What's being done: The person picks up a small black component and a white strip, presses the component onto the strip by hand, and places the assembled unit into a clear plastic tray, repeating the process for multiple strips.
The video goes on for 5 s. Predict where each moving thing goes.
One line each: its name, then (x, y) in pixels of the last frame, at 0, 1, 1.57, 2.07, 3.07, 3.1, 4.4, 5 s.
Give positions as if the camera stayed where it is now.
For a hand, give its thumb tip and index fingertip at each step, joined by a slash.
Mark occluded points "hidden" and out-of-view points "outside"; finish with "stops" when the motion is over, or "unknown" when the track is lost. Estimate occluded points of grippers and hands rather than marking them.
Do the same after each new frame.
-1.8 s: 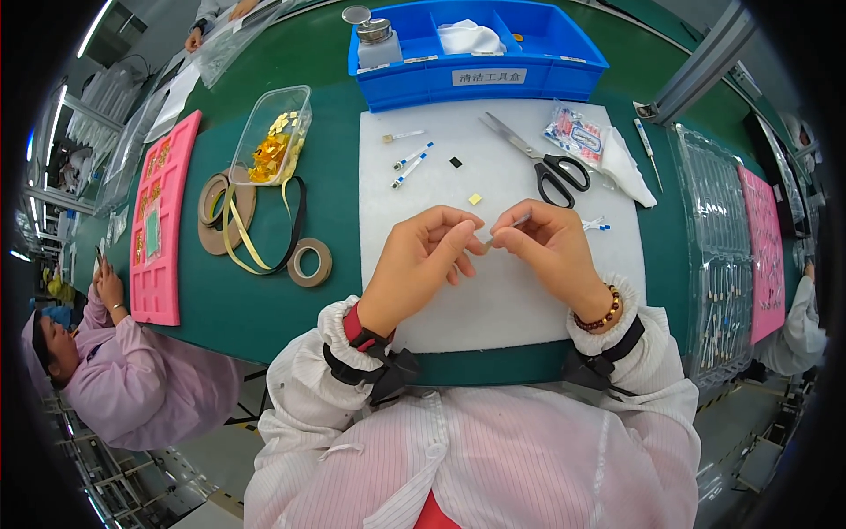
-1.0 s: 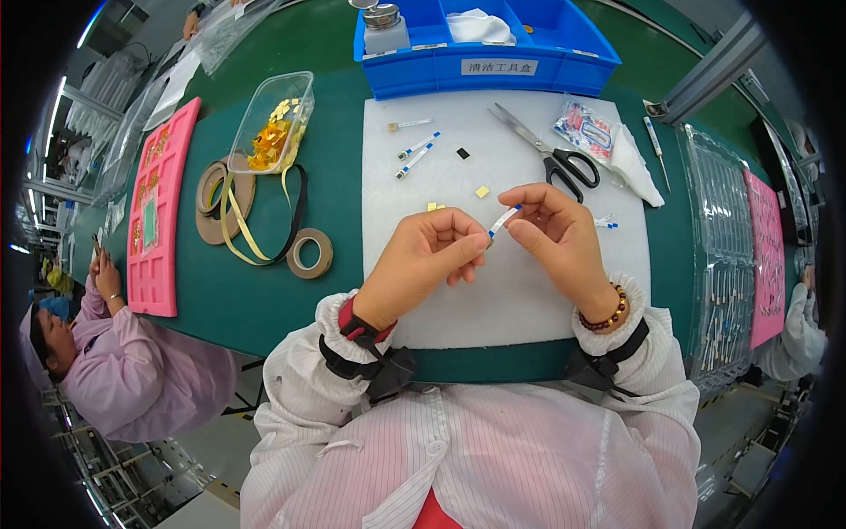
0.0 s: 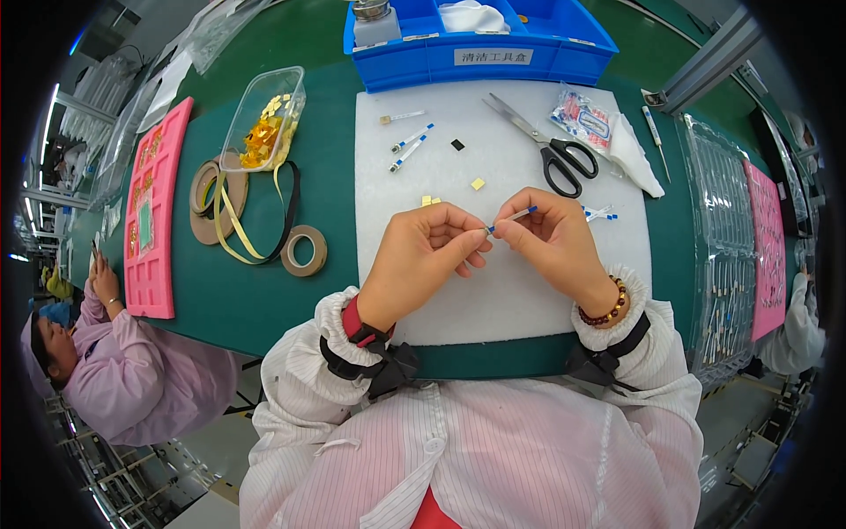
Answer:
white flex strip with blue tip: (512, 218) (486, 252) (492, 248) stops
small black adhesive pad: hidden (427, 237) (427, 237) (427, 235) (486, 232) stops
small yellow backing paper: hidden (427, 237) (427, 237) (427, 235) (486, 231) stops
left hand: (478, 236)/(481, 233) (420, 213)/(418, 203) (423, 203)/(427, 194) (422, 240)/(417, 225) (474, 239)/(476, 231) (474, 240)/(476, 232) (474, 244)/(474, 238) (476, 242)/(475, 239)

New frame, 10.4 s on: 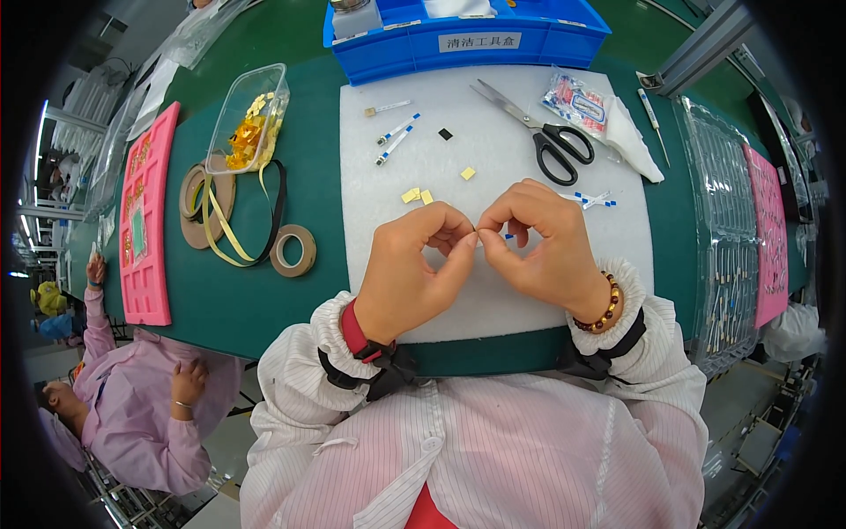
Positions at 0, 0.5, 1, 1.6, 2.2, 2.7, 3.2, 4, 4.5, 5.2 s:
small black adhesive pad: (475, 231) (473, 234) (473, 233) (470, 229) (351, 220) (272, 261) (354, 242) (475, 246) stops
small yellow backing paper: hidden hidden hidden hidden (390, 144) (296, 141) stops
left hand: (466, 241)/(464, 236) (462, 242)/(462, 236) (462, 241)/(461, 235) (462, 236)/(463, 232) (341, 230)/(349, 232) (265, 270)/(278, 268) (334, 245)/(356, 255) (449, 290)/(464, 262) (448, 290)/(455, 255) (450, 289)/(461, 253)
right hand: (491, 236)/(491, 233) (486, 237)/(492, 234) (485, 238)/(492, 234) (484, 235)/(492, 230) (404, 140)/(413, 139) (278, 103)/(282, 100) (379, 246)/(354, 236) (485, 238)/(488, 230) stops

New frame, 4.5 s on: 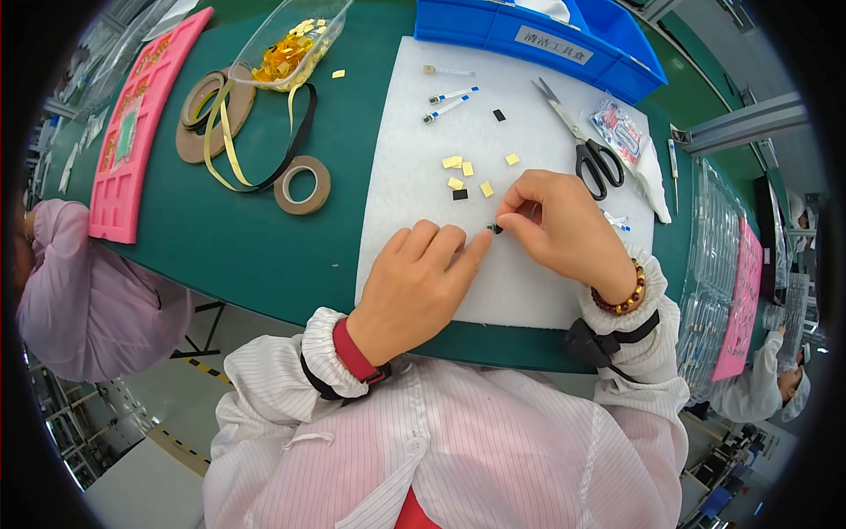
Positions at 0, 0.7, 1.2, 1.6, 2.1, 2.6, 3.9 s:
right hand: (507, 220)/(511, 216) (508, 221)/(512, 215) (510, 219)/(512, 214) (515, 217)/(516, 213) (509, 220)/(513, 214) (507, 220)/(512, 212) (502, 216)/(516, 200)

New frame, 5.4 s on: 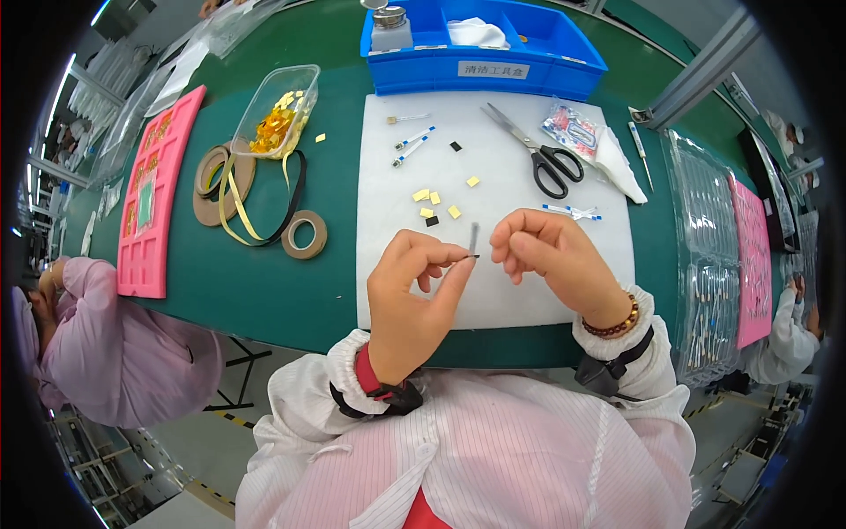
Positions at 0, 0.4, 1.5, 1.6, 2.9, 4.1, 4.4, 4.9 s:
white flex strip with blue tip: (473, 239) (493, 225) (715, 332) (714, 332) (714, 339) (716, 349) stops
small black adhesive pad: (473, 257) (498, 250) hidden hidden hidden hidden hidden hidden
white flex strip with tan end: hidden hidden hidden hidden hidden (748, 310) (733, 309) (715, 315)
left hand: (463, 264)/(461, 255) (484, 261)/(488, 255) (418, 186)/(421, 186) (417, 187)/(421, 186) (408, 186)/(412, 193) (406, 196)/(393, 199) (405, 197)/(390, 198) (414, 196)/(400, 200)
right hand: (503, 257)/(501, 258) (507, 269)/(510, 248) (716, 327)/(723, 319) (717, 328)/(724, 320) (716, 326)/(716, 330) (739, 319)/(743, 318) (730, 323)/(732, 319) (716, 327)/(715, 331)

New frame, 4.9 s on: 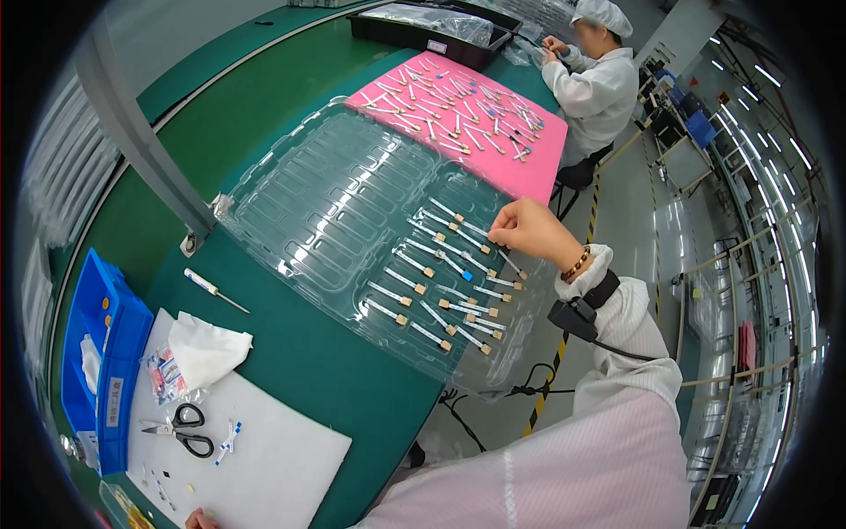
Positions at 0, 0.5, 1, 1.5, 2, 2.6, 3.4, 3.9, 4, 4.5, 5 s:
white flex strip with tan end: hidden hidden hidden hidden hidden (516, 152) (520, 205) (510, 247) (509, 247) (510, 249) (509, 241)
right hand: (492, 237)/(496, 238) (500, 237)/(503, 234) (503, 233)/(507, 231) (502, 231)/(506, 227) (499, 235)/(505, 234) (513, 157)/(516, 155) (526, 224)/(529, 218) (525, 254)/(524, 248) (525, 257)/(522, 250) (527, 253)/(525, 249) (526, 250)/(525, 244)

